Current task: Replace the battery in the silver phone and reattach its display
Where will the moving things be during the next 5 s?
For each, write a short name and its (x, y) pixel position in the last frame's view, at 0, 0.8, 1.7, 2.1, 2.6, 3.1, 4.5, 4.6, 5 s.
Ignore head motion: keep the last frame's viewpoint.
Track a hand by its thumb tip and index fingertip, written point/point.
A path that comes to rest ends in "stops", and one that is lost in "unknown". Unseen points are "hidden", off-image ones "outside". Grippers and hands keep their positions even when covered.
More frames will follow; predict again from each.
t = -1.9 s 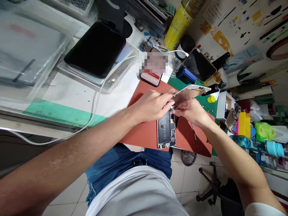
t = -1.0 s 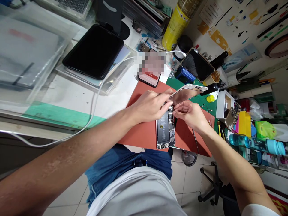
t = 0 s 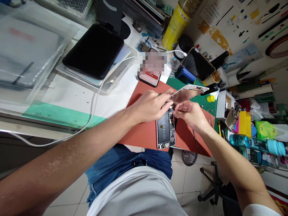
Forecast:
silver phone with white display: (165, 128) (166, 128) (166, 128) (166, 127) (165, 127) (167, 127) (168, 120) stops
left hand: (169, 102)/(174, 92) (169, 102)/(174, 94) (169, 102)/(171, 98) (169, 103)/(169, 99) (169, 102)/(169, 100) (170, 102)/(170, 100) (170, 100)/(175, 99) (170, 100)/(174, 99) (169, 100)/(171, 100)
right hand: (172, 114)/(176, 111) (171, 113)/(177, 111) (171, 113)/(178, 112) (171, 112)/(177, 112) (171, 111)/(177, 112) (180, 113)/(181, 116) (172, 125)/(174, 135) stops

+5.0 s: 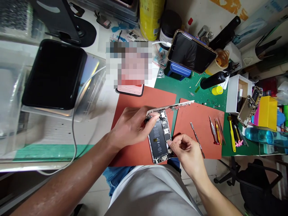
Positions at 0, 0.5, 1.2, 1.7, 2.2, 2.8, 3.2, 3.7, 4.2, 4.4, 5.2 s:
silver phone with white display: (159, 137) (160, 137) (160, 139) (161, 141) (164, 147) (165, 150) (163, 146) (161, 144) (154, 152) (153, 149) (152, 144)
left hand: (156, 115)/(157, 116) (155, 116)/(156, 117) (156, 116)/(154, 114) (157, 117)/(154, 114) (156, 128)/(168, 121) (146, 141)/(171, 129) (146, 138)/(168, 120) (145, 144)/(149, 142) (135, 117)/(159, 113) (139, 115)/(159, 110) (140, 112)/(155, 104)
right hand: (168, 140)/(173, 147) (168, 140)/(173, 147) (168, 142)/(173, 148) outside outside (159, 174)/(176, 160) (154, 165)/(169, 151) (159, 161)/(171, 148) (149, 169)/(165, 163) (149, 166)/(167, 158) (149, 165)/(167, 153)

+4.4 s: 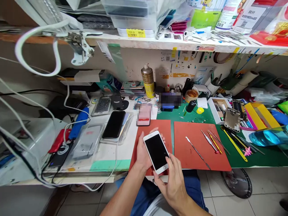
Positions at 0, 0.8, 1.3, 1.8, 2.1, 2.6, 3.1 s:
silver phone with white display: (157, 152) (157, 151) (157, 151) (158, 151) (158, 151) (159, 151) (165, 145)
left hand: (147, 131)/(158, 128) (148, 131)/(156, 127) (148, 131)/(156, 127) (148, 131)/(157, 127) (149, 131)/(157, 126) (145, 131)/(159, 128) (157, 126)/(161, 131)
right hand: (159, 171)/(166, 157) (159, 172)/(168, 156) (159, 171)/(168, 156) (159, 170)/(167, 156) (160, 170)/(168, 156) (160, 169)/(171, 157) (165, 162)/(176, 149)

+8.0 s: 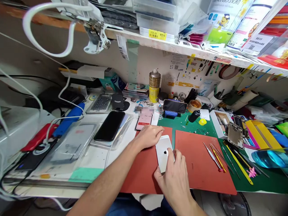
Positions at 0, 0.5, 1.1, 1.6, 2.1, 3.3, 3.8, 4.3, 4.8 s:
white desk drawer: hidden hidden (149, 184) (160, 215) outside stops
blue adhesive sheet with white ends: hidden hidden hidden hidden hidden (209, 197) (211, 204) (255, 201) (194, 149)
small translucent plastic bag: hidden hidden hidden hidden (198, 203) (204, 205) (204, 211) outside outside
left hand: (161, 131)/(164, 133) (163, 129)/(164, 131) (160, 150)/(160, 153) outside (179, 212)/(191, 203) (209, 208)/(205, 195) (212, 209)/(204, 200) outside/(204, 211) outside
right hand: (165, 167)/(168, 149) (171, 212)/(163, 210) (178, 180)/(173, 173) outside (211, 210)/(204, 197) (217, 210)/(213, 205) outside outside/(255, 206) outside/(221, 215)

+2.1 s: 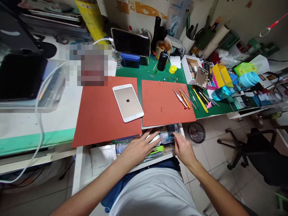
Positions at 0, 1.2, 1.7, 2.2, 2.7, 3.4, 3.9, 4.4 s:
blue adhesive sheet with white ends: hidden (176, 132) (177, 135) (204, 119) (162, 98) stops
small translucent plastic bag: (167, 137) (171, 136) (170, 139) (176, 144) (169, 153) (161, 143) (168, 134) hidden
left hand: (152, 146)/(162, 138) (174, 136)/(173, 130) (174, 135)/(172, 133) (175, 141)/(171, 139) (167, 148)/(163, 147) (164, 138)/(163, 139) (167, 127)/(166, 124) (165, 128)/(166, 123)
right hand: (176, 137)/(172, 132) (180, 136)/(179, 135) (180, 140)/(182, 140) (200, 127)/(203, 120) (182, 139)/(181, 137) (157, 159)/(158, 151) (178, 150)/(177, 145) unknown

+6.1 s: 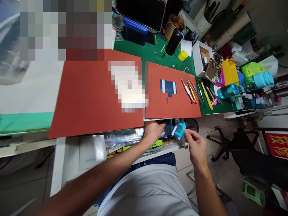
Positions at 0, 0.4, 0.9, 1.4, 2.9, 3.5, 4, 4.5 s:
white desk drawer: (122, 149) (122, 149) (122, 149) (122, 149) (122, 149) (122, 149) (136, 129) hidden
blue adhesive strips on clear backing: (181, 131) (183, 136) (182, 134) (175, 123) hidden hidden hidden hidden
left hand: (167, 120)/(167, 115) (167, 121)/(165, 117) (166, 121)/(165, 115) (167, 121)/(166, 116) (166, 118)/(167, 114) (170, 130)/(167, 118) unknown

